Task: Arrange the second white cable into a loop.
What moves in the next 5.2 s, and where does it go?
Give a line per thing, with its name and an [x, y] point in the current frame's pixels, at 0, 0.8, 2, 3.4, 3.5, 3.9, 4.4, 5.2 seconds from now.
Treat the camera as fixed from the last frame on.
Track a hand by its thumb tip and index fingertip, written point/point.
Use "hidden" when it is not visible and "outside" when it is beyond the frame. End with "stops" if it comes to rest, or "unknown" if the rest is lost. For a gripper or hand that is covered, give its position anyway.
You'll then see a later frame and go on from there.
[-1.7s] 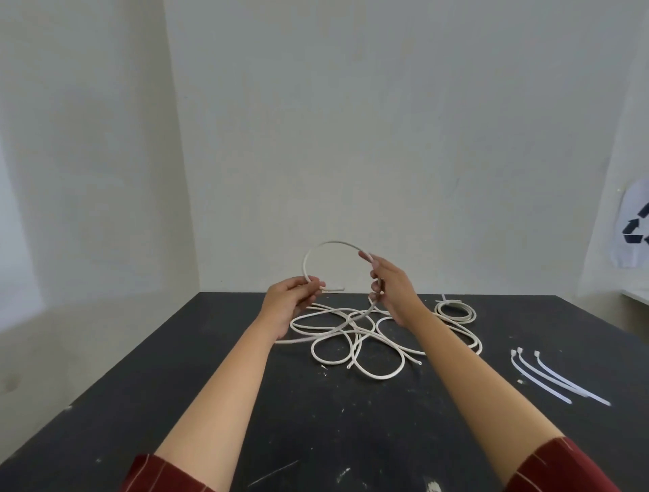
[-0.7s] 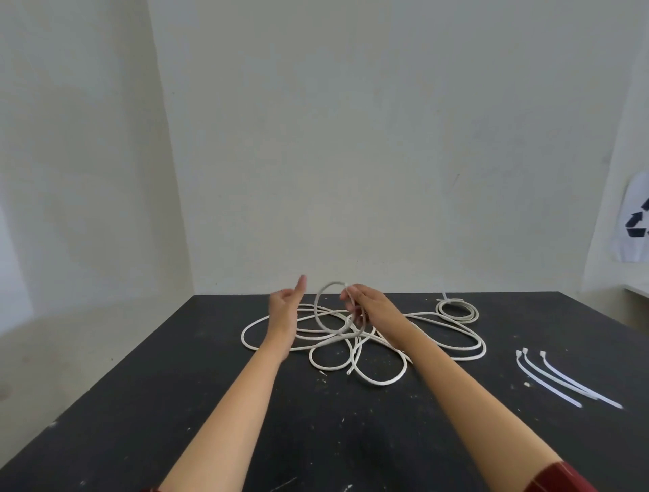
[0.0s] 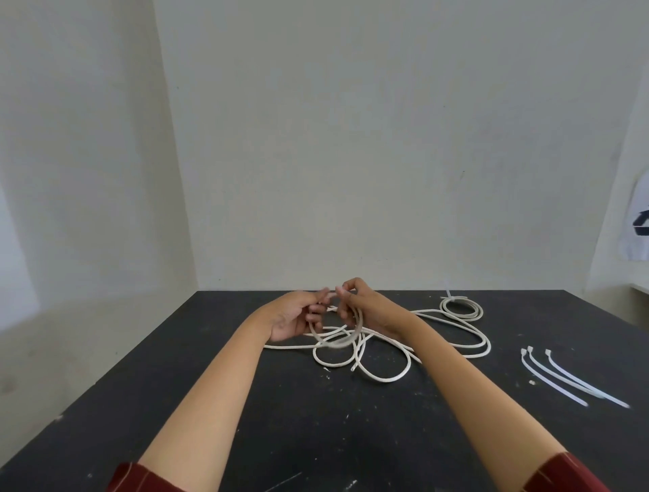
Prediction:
white cable: [345, 333] [333, 325] [305, 295] [329, 303] [329, 301] [314, 251] [304, 206] [329, 278]
left hand: [331, 288]/[329, 303] [312, 295]/[326, 293] [255, 221]/[265, 223] [318, 285]/[324, 300] [311, 282]/[314, 291] [273, 232]/[272, 236] [255, 174]/[256, 191] [298, 247]/[286, 261]
right hand: [334, 288]/[339, 294] [326, 282]/[326, 303] [318, 314]/[300, 297] [327, 283]/[331, 281] [326, 276]/[335, 275] [331, 293]/[334, 290] [361, 198]/[353, 194] [355, 249]/[341, 252]

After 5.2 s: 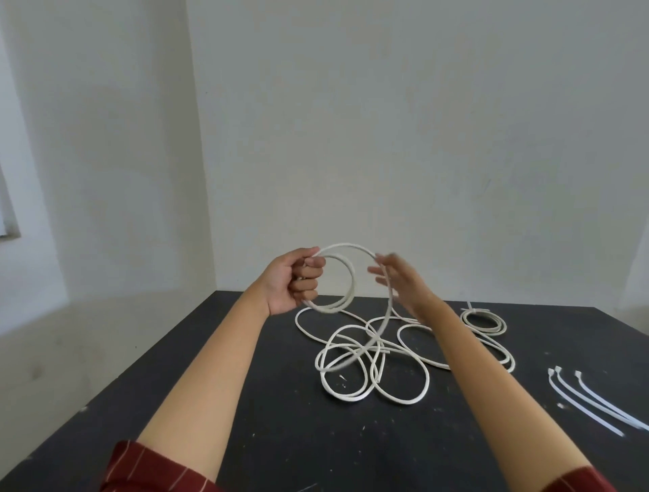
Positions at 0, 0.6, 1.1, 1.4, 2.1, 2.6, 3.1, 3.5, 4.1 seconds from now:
white cable: [350, 286] [350, 321] [352, 334] [355, 340] [401, 303] [411, 322] [391, 371] [378, 347] [362, 335]
left hand: [320, 254]/[308, 267] [346, 261]/[338, 279] [348, 267]/[346, 279] [349, 278]/[345, 277] [394, 342]/[408, 418] [356, 356]/[363, 353] [349, 302]/[359, 297] [348, 259]/[359, 249] [338, 263]/[334, 256]
right hand: [378, 258]/[363, 260] [351, 258]/[349, 284] [357, 272]/[353, 294] [355, 288]/[354, 295] [404, 255]/[409, 268] [413, 268]/[427, 280] [379, 323]/[385, 336] [367, 312]/[365, 325] [360, 302]/[339, 311]

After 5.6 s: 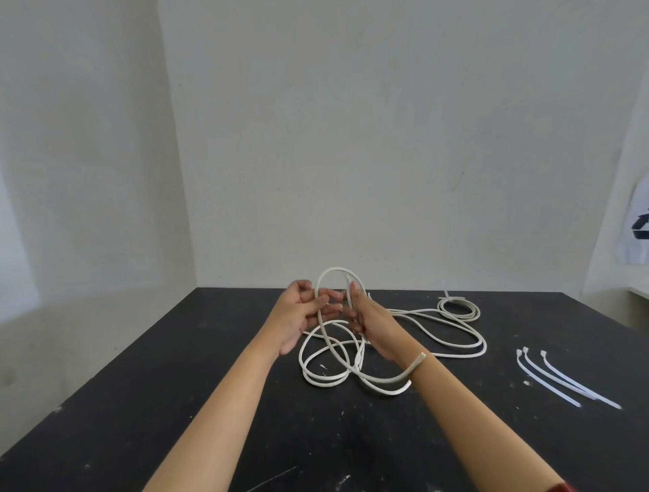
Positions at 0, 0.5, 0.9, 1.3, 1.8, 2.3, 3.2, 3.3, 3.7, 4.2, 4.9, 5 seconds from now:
white cable: [345, 309] [335, 312] [338, 326] [339, 325] [341, 326] [332, 327] [339, 306] [339, 307] [363, 275] [355, 309] [351, 353] [354, 356]
left hand: [327, 298]/[315, 287] [324, 290]/[325, 285] [333, 297]/[333, 295] [337, 295]/[338, 305] [334, 292]/[348, 296] [319, 286]/[328, 295] [345, 311]/[349, 324] [347, 310]/[348, 329] [329, 360]/[324, 377] [322, 308]/[322, 294] [334, 307]/[338, 323] [342, 317]/[337, 323]
right hand: [351, 281]/[331, 302] [341, 288]/[322, 297] [342, 295]/[330, 308] [353, 277]/[323, 298] [349, 294]/[339, 299] [343, 293]/[334, 307] [342, 282]/[334, 299] [345, 282]/[339, 298] [389, 257]/[395, 266] [362, 268]/[375, 280] [362, 277]/[362, 324] [371, 271]/[361, 329]

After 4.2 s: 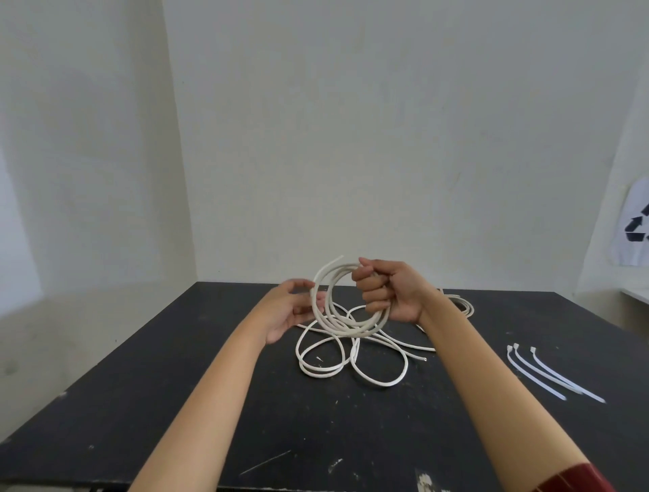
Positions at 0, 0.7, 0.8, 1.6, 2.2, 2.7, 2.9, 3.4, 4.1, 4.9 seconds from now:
white cable: [350, 301] [346, 344] [348, 347] [336, 338] [342, 349] [345, 359] [348, 364] [407, 362] [467, 379] [466, 378]
white zip tie: [532, 377] [532, 377] [532, 377] [532, 377] [532, 377] [532, 377] [532, 377] [532, 377] [532, 377] [520, 364]
left hand: [319, 301]/[318, 288] [330, 301]/[333, 316] [337, 310]/[333, 316] [305, 305]/[327, 326] [315, 318]/[328, 319] [332, 326]/[339, 339] [337, 327]/[341, 342] [401, 331]/[405, 340] [453, 347]/[455, 361] [450, 350]/[453, 365]
right hand: [357, 263]/[369, 274] [357, 272]/[356, 317] [367, 266]/[355, 321] [342, 303]/[333, 313] [344, 311]/[335, 323] [341, 318]/[347, 318] [340, 331]/[343, 300] [420, 342]/[420, 346] [466, 351]/[472, 364] [517, 357]/[513, 366]

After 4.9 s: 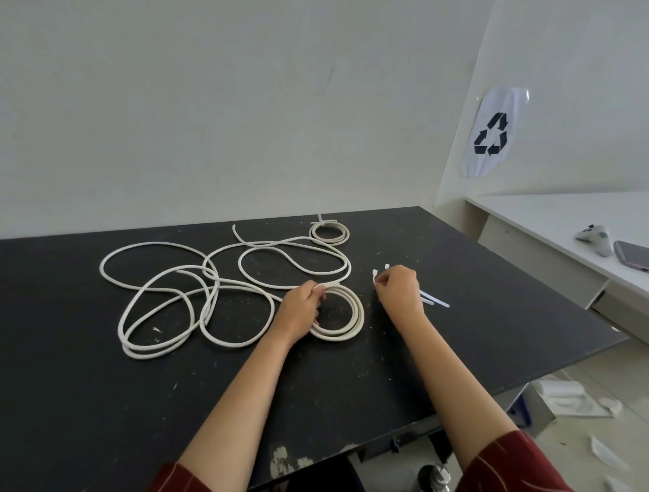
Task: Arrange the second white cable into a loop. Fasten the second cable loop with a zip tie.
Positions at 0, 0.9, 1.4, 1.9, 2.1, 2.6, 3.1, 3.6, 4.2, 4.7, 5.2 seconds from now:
white cable: [336, 312] [332, 309] [329, 307] [326, 306] [326, 307] stops
white zip tie: [385, 288] [328, 275] [319, 281] [312, 274] [311, 273] [308, 269] [311, 268] [313, 271] [315, 273] [313, 277] [315, 283]
left hand: [320, 285]/[323, 301] [313, 279]/[316, 299] [313, 279]/[318, 296] [311, 278]/[319, 288] [312, 278]/[314, 287] [313, 274]/[315, 276] [309, 279]/[319, 272] [310, 280]/[318, 267] [308, 279]/[312, 280] [310, 276]/[315, 281] [308, 282]/[316, 283]
right hand: [383, 280]/[380, 288] [324, 281]/[330, 282] [324, 303]/[325, 300] [329, 292]/[321, 295] [318, 295]/[326, 280] [318, 284]/[316, 278] [323, 275]/[323, 266] [324, 272]/[325, 264] [323, 273]/[325, 264] [316, 275]/[319, 270] [322, 270]/[321, 265]

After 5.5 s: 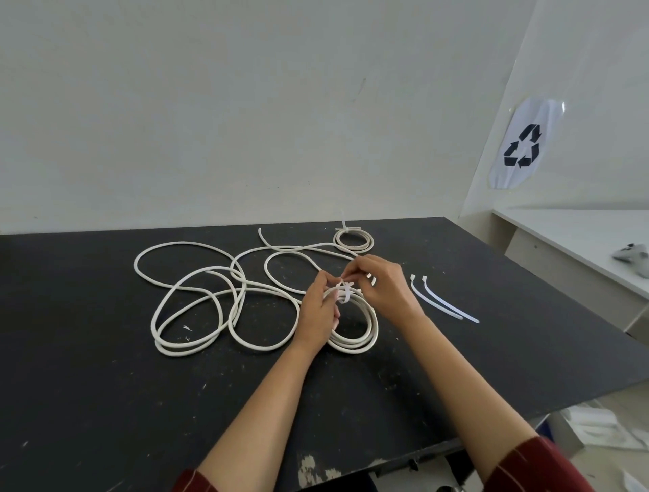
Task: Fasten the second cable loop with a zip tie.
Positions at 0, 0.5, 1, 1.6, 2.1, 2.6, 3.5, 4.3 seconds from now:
white cable: [351, 321] [354, 323] [355, 325] [357, 327] [356, 328] [358, 333] [339, 303] [341, 256]
white zip tie: [345, 290] [344, 287] [346, 283] [347, 281] [347, 282] [351, 282] [320, 254] [332, 225]
left hand: [334, 291]/[341, 290] [338, 290]/[335, 288] [341, 287]/[341, 293] [341, 281]/[340, 289] [348, 282]/[350, 285] [350, 289]/[348, 298] [319, 271]/[329, 280] [314, 238]/[329, 247]
right hand: [358, 277]/[347, 277] [367, 270]/[353, 268] [353, 257]/[353, 262] [359, 262]/[348, 265] [359, 269]/[351, 272] [360, 262]/[349, 259] [347, 275]/[345, 289] [368, 244]/[354, 249]

